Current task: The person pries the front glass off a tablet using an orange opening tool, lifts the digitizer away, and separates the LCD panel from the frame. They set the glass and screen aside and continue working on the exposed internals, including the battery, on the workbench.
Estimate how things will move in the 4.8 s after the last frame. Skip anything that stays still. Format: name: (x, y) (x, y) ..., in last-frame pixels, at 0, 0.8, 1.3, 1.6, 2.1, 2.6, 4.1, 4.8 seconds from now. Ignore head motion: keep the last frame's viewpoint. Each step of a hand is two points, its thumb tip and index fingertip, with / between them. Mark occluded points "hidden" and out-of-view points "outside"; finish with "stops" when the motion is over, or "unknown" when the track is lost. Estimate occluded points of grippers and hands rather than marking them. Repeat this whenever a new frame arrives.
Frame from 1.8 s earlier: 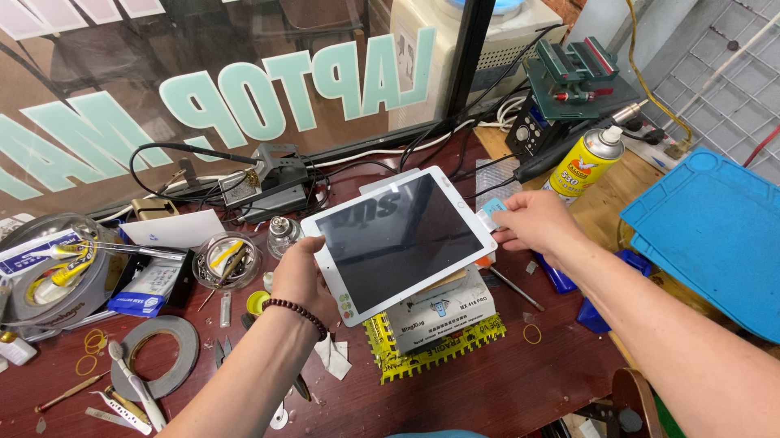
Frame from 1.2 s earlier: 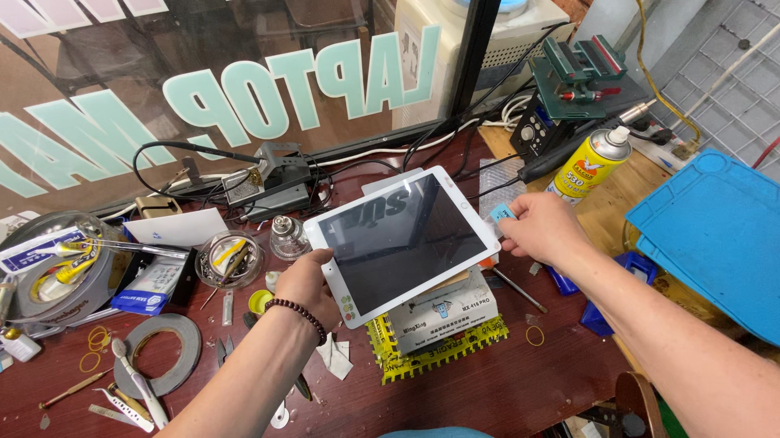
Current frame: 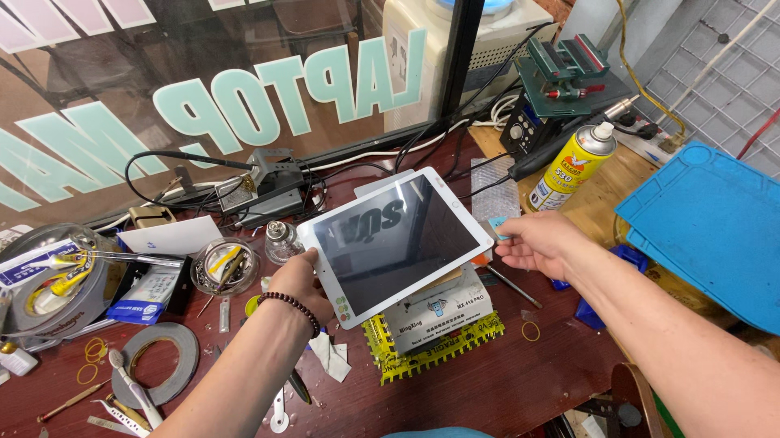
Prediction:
tablet body with black LCD: (395, 247) (396, 247) (398, 245) (393, 244) (397, 236) (383, 233) (408, 202) (371, 241)
white-bordered tablet front glass: (395, 246) (396, 245) (398, 244) (393, 243) (395, 230) (382, 227) (385, 170) (370, 233)
small light-blue pry blade: (498, 226) (499, 232) (502, 305) stops
left hand: (313, 251)/(336, 253) (314, 251)/(333, 253) (309, 260)/(323, 261) (314, 273)/(318, 256) (310, 256)/(318, 236) (313, 234)/(319, 208) (326, 185)/(347, 178) (315, 245)/(330, 227)
right hand: (501, 229)/(503, 232) (503, 233)/(501, 237) (509, 247)/(516, 238) (463, 282)/(451, 219) (460, 250)/(461, 206) (402, 281)/(391, 215) (389, 153)/(384, 159) (400, 271)/(393, 227)

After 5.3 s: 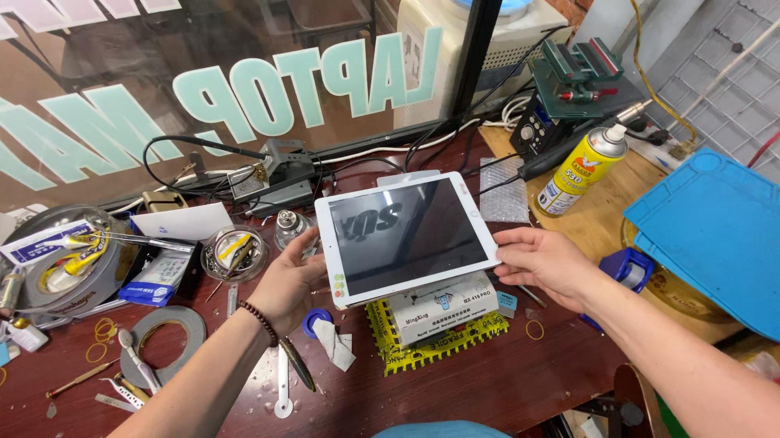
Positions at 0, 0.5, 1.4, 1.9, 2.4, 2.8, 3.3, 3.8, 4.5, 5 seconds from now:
tablet body with black LCD: (406, 241) (409, 242) (413, 238) (411, 240) (410, 242) (411, 241) (421, 235) stops
white-bordered tablet front glass: (406, 237) (409, 240) (413, 236) (411, 238) (410, 239) (411, 239) (421, 232) stops
orange opening tool: hidden hidden (509, 214) (485, 305) (482, 296) (507, 278) (523, 265) (519, 258) (524, 246) (521, 246)
left hand: (328, 259)/(321, 230) (330, 263)/(350, 247) (326, 266)/(337, 262) (334, 264)/(336, 267) (333, 269)/(334, 263) (357, 277)/(323, 245) (397, 298)/(362, 239) (496, 279)/(475, 233) (492, 276)/(474, 238) (374, 224)/(336, 190)
right hand: (502, 252)/(492, 244) (504, 244)/(495, 252) (505, 221)/(502, 209) (491, 300)/(485, 313) (483, 288)/(479, 299) (511, 268)/(504, 278) (511, 265)/(502, 266) (508, 257)/(505, 260) (505, 255)/(500, 252) (503, 253)/(500, 253)

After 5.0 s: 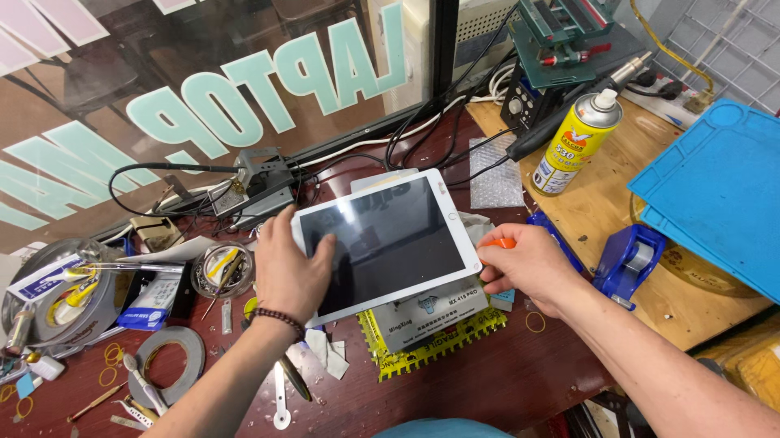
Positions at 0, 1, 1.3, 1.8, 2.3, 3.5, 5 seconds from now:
orange opening tool: (497, 245) (481, 215) (479, 213) (477, 208) (477, 206) (492, 240) (500, 257)
left hand: (334, 238)/(292, 206) (320, 253)/(289, 233) (312, 250)/(291, 231) (308, 247)/(293, 230) (288, 230)/(302, 230) (296, 261)/(290, 253) (363, 315)/(313, 254)
right hand: (479, 253)/(477, 253) (465, 226)/(463, 226) (465, 220)/(463, 223) (461, 213)/(463, 215) (461, 214)/(462, 214) (478, 238)/(477, 241) (483, 256)/(482, 259)

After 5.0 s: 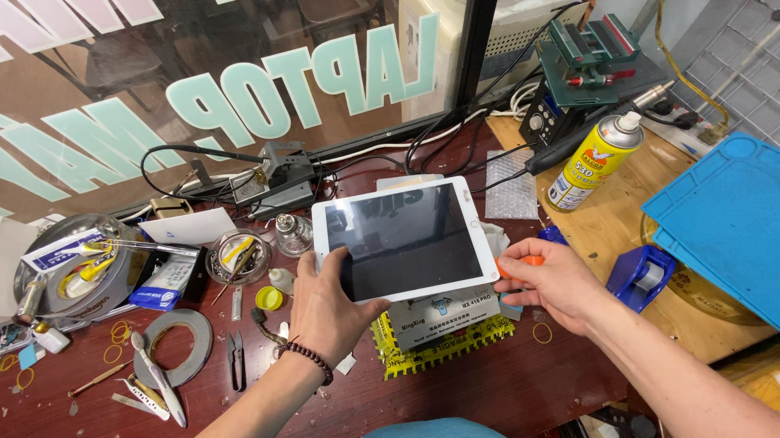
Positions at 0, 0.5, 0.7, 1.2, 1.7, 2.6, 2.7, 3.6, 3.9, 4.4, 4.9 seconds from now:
white-bordered tablet front glass: (403, 241) (404, 241) (403, 244) (404, 245) (401, 236) (382, 168) (381, 164) (378, 144) (376, 140) (373, 133) (375, 132)
orange opening tool: (520, 263) (521, 265) (512, 275) (510, 279) (511, 264) (497, 143) (504, 144) (507, 265) (504, 262) (510, 229) (495, 222)
left hand: (386, 307)/(341, 243) (374, 277)/(330, 243) (348, 259)/(320, 242) (320, 258)/(313, 245) (312, 252)/(302, 231) (298, 179)/(302, 192) (295, 171)/(302, 189) (293, 139)/(299, 166) (287, 131)/(298, 158) (291, 132)/(298, 152) (295, 140)/(301, 150)
right hand: (504, 261)/(501, 264) (505, 260)/(501, 260) (508, 257)/(498, 260) (495, 283)/(505, 248) (494, 262)/(494, 242) (486, 142)/(488, 113) (494, 145)/(496, 117) (491, 253)/(492, 258) (488, 253)/(495, 257) (508, 217)/(498, 215) (504, 224)/(503, 216)

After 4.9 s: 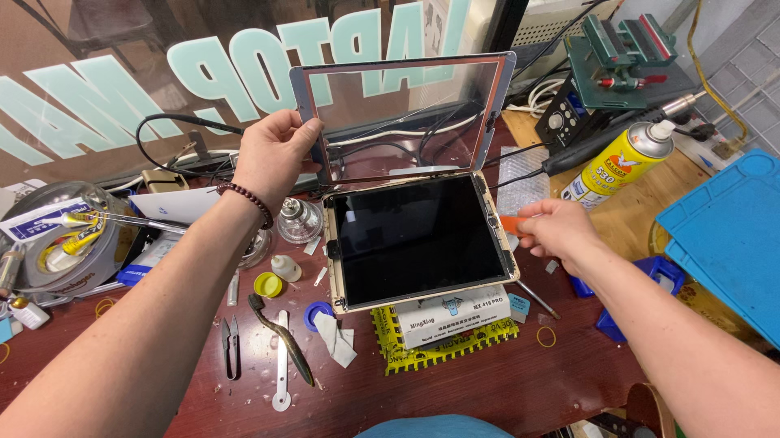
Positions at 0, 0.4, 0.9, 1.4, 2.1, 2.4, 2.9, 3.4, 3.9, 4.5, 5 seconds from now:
orange opening tool: (513, 224) (513, 231) (512, 240) stops
left hand: (317, 122)/(322, 133) (321, 119)/(323, 136) (322, 124)/(324, 136) (320, 123)/(324, 137) (309, 146)/(319, 140) (309, 137)/(317, 142) (314, 133)/(316, 139) stops
right hand: (521, 226)/(520, 218) (509, 245)/(509, 243) (498, 125)/(492, 110) (487, 121)/(487, 125) (504, 118)/(488, 105) (525, 148)/(523, 153) (532, 230)/(521, 229) (518, 257)/(511, 255) (510, 253)/(508, 256) (508, 225)/(504, 231) (506, 221)/(517, 227)

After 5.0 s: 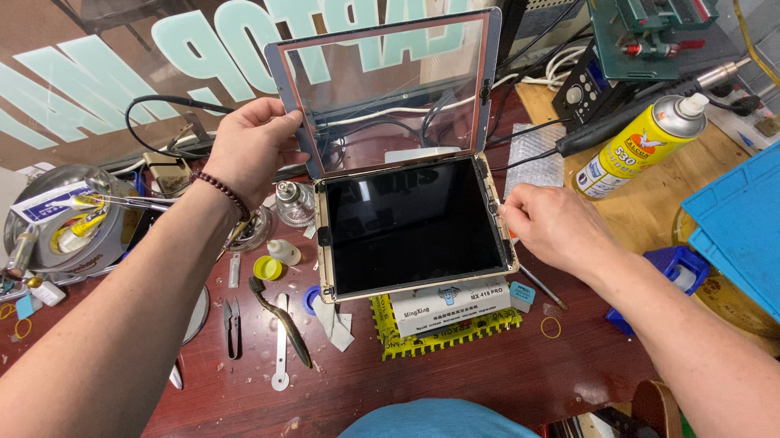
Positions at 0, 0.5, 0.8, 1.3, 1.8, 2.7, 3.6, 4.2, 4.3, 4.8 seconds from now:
left hand: (298, 113)/(302, 119) (298, 110)/(299, 116) (298, 104)/(302, 108) (299, 98)/(298, 104) stops
right hand: (505, 209)/(517, 216) (511, 207)/(520, 212) (534, 194)/(534, 185) (362, 241)/(371, 190) (369, 240)/(371, 197) (358, 245)/(360, 206) (379, 248)/(377, 208) (367, 252)/(377, 204) (357, 259)/(362, 209) (352, 257)/(357, 205)

